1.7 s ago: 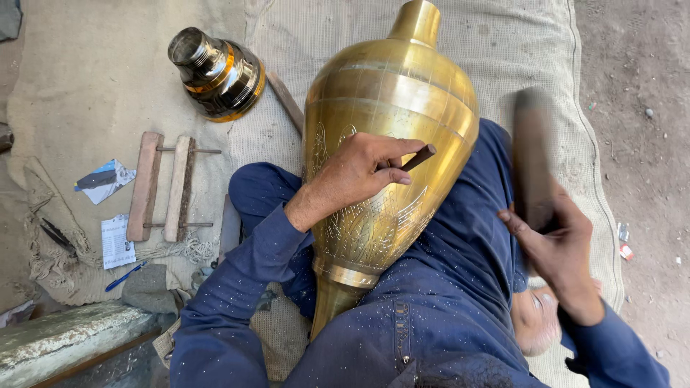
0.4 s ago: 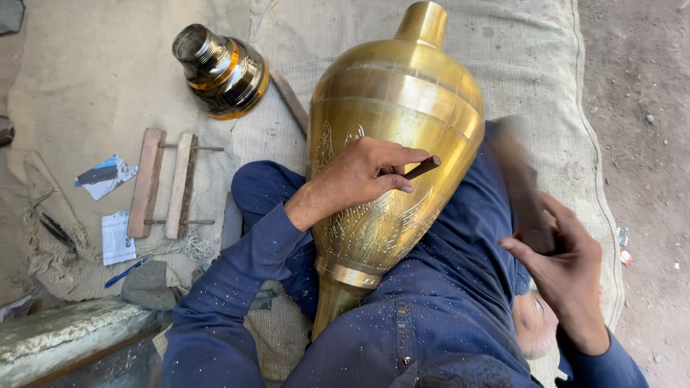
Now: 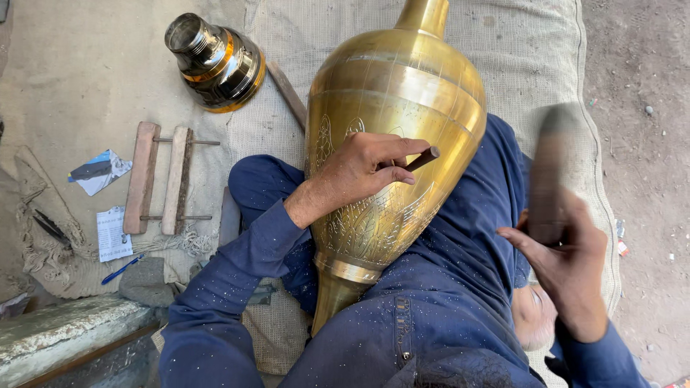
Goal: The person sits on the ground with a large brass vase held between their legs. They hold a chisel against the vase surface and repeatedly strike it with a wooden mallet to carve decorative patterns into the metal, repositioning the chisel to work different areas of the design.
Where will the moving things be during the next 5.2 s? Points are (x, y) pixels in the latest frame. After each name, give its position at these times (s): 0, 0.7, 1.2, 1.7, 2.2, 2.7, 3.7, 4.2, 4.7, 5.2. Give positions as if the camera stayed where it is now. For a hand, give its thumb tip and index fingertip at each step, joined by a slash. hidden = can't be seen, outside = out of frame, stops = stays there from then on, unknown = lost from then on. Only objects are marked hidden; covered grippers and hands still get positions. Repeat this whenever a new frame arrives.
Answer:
small metal chisel: (416, 163) (419, 166) (417, 170) (416, 174) (349, 121) (360, 141) (413, 136) (419, 141) (375, 133) (391, 117)
dark wooden mallet stick: (549, 186) (496, 202) (514, 197) (562, 203) (504, 201) (509, 132) (559, 125) (553, 152) (521, 118) (530, 112)
left hand: (412, 180)/(430, 144) (413, 185)/(434, 150) (411, 189)/(433, 156) (409, 189)/(432, 161) (372, 138)/(363, 110) (376, 143)/(354, 122) (410, 150)/(427, 115) (414, 158)/(435, 127) (390, 143)/(376, 111) (400, 134)/(395, 94)
right hand: (504, 237)/(535, 200) (495, 243)/(524, 198) (493, 241)/(525, 202) (498, 247)/(523, 211) (489, 238)/(520, 189) (477, 154)/(465, 92) (514, 190)/(540, 125) (501, 191)/(527, 158) (499, 137)/(487, 64) (504, 134)/(499, 75)

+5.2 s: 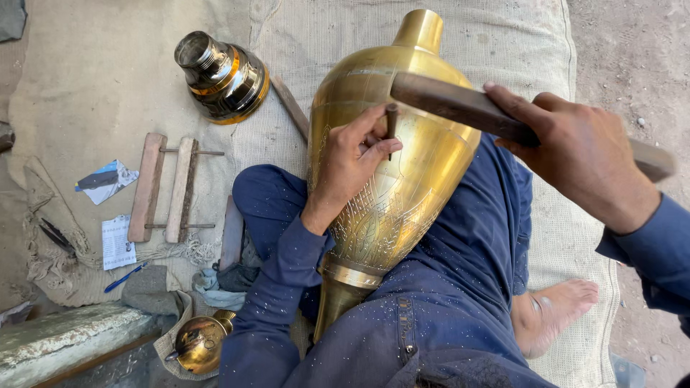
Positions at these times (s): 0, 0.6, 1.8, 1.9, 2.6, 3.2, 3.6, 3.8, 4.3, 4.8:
small metal chisel: (390, 128) (403, 126) (394, 139) (394, 139) (396, 138) (393, 144) (392, 147) (340, 143) (349, 152) (348, 153)
dark wooden mallet stick: (523, 123) (517, 112) (528, 138) (516, 108) (519, 129) (522, 110) (522, 161) (523, 156) (492, 94) (476, 83)
left hand: (399, 144)/(394, 106) (407, 144)/(407, 103) (399, 157)/(398, 116) (400, 157)/(398, 116) (403, 158)/(399, 116) (400, 163)/(396, 122) (393, 160)/(388, 125) (364, 149)/(345, 132) (366, 153)/(350, 138) (366, 152)/(351, 152)
right hand: (499, 144)/(493, 88) (508, 153)/(516, 86) (508, 166)/(513, 101) (507, 167)/(515, 96) (512, 171)/(507, 97) (508, 177)/(506, 102) (504, 187)/(499, 118) (499, 175)/(488, 116) (456, 124)/(416, 72) (445, 125)/(352, 86)

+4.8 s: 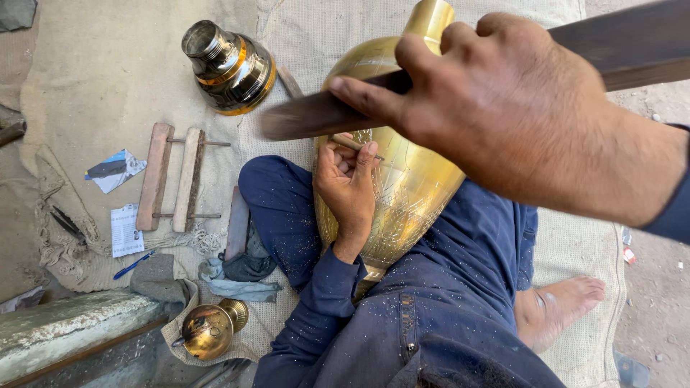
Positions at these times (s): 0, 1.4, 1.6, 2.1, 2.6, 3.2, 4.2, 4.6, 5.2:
small metal chisel: (354, 145) (360, 151) (365, 151) (365, 150) (366, 152) (368, 150) (429, 139) stops
dark wooden mallet stick: (485, 75) (545, 94) (548, 91) (522, 112) (494, 112) (529, 135) (508, 167) (548, 167) (577, 163)
left hand: (371, 144)/(357, 144) (375, 151)/(358, 138) (380, 151)/(365, 137) (382, 148)/(369, 147) (386, 150)/(373, 149) (383, 155)/(369, 153) (425, 155)/(450, 118) (422, 158)/(451, 121) (422, 158)/(446, 124)
right hand: (452, 118)/(358, 77) (504, 116)/(438, 69) (511, 117)/(446, 73) (470, 133)/(389, 83) (483, 140)/(408, 95) (496, 147)/(436, 103) (498, 202)/(528, 167) (500, 204)/(519, 175) (503, 197)/(539, 166)

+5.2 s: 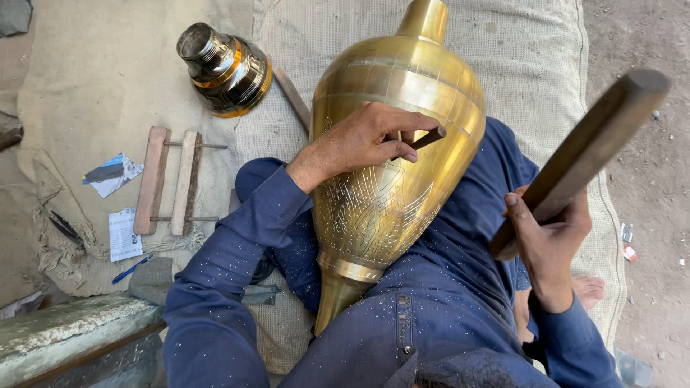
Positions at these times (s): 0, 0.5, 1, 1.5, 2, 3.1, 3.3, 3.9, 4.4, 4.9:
small metal chisel: (423, 141) (425, 143) (411, 143) (420, 146) (416, 148) (367, 125) (368, 124) (373, 130) (356, 140) (373, 138)
dark wooden mallet stick: (575, 162) (535, 178) (500, 179) (528, 164) (553, 163) (485, 83) (502, 61) (466, 66) (492, 90) (468, 85)
left hand: (419, 158)/(443, 124) (416, 157)/(442, 126) (408, 160)/(426, 125) (410, 163)/(436, 130) (406, 166)/(432, 132) (383, 132)/(363, 103) (384, 133)/(366, 106) (388, 139)/(368, 111) (377, 145)/(356, 121) (389, 148)/(370, 120)
right hand: (501, 197)/(537, 164) (501, 216)/(532, 172) (481, 214)/(520, 166) (496, 202)/(517, 169) (495, 200)/(527, 168) (473, 130)/(477, 56) (457, 98)/(422, 26) (436, 106)/(398, 49) (460, 124)/(428, 55) (448, 126)/(404, 66)

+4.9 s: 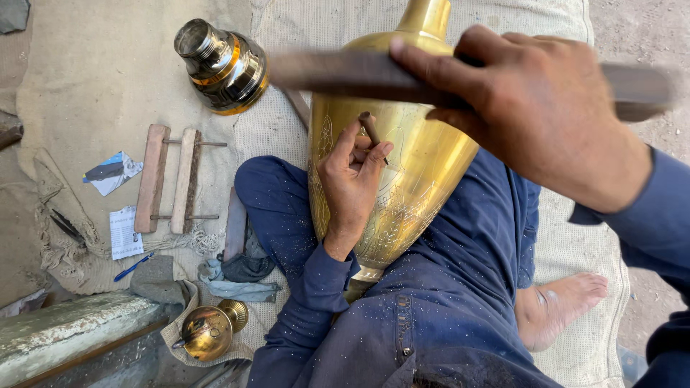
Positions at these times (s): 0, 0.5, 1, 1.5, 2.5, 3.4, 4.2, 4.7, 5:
small metal chisel: (373, 135) (372, 138) (375, 143) (375, 143) (362, 158) (373, 127) (389, 119) (360, 143) (365, 147)
dark wooden mallet stick: (469, 82) (455, 82) (503, 114) (510, 111) (490, 118) (508, 72) (548, 118) (487, 102) (498, 125)
left hand: (389, 145)/(369, 117) (387, 147)/(367, 123) (389, 149)/(368, 121) (390, 150)/(368, 123) (375, 142)/(354, 134) (392, 136)/(378, 123) (397, 131)/(392, 99) (378, 144)/(358, 131) (385, 143)/(369, 139)
right hand: (448, 123)/(403, 63) (437, 125)/(404, 47) (449, 137)/(413, 76) (460, 133)/(426, 70) (457, 144)/(377, 100) (500, 112)/(461, 48) (537, 160)/(528, 94) (485, 141)/(453, 79) (475, 132)/(407, 83)

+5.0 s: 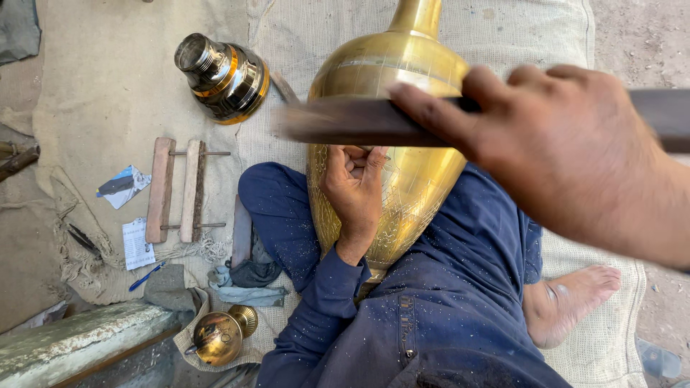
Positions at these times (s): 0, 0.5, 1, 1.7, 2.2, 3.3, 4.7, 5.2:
small metal chisel: (364, 149) (389, 132) (411, 133) (375, 138) (380, 136) (424, 164) (390, 117) (352, 135)
dark wooden mallet stick: (491, 121) (522, 105) (550, 120) (517, 160) (514, 117) (528, 219) (533, 136) (519, 88)
left hand: (383, 144)/(367, 141) (401, 142)/(390, 110) (414, 153)/(422, 116) (389, 148)/(370, 115) (393, 149)/(378, 114) (410, 177)/(440, 152) (394, 136)/(395, 93) (372, 135)/(346, 121)
right hand: (469, 129)/(397, 84) (508, 141)/(485, 70) (524, 186)/(540, 116) (497, 179)/(493, 121) (490, 143)/(462, 75) (493, 245)/(533, 202) (501, 157)/(507, 98) (480, 109)/(441, 61)

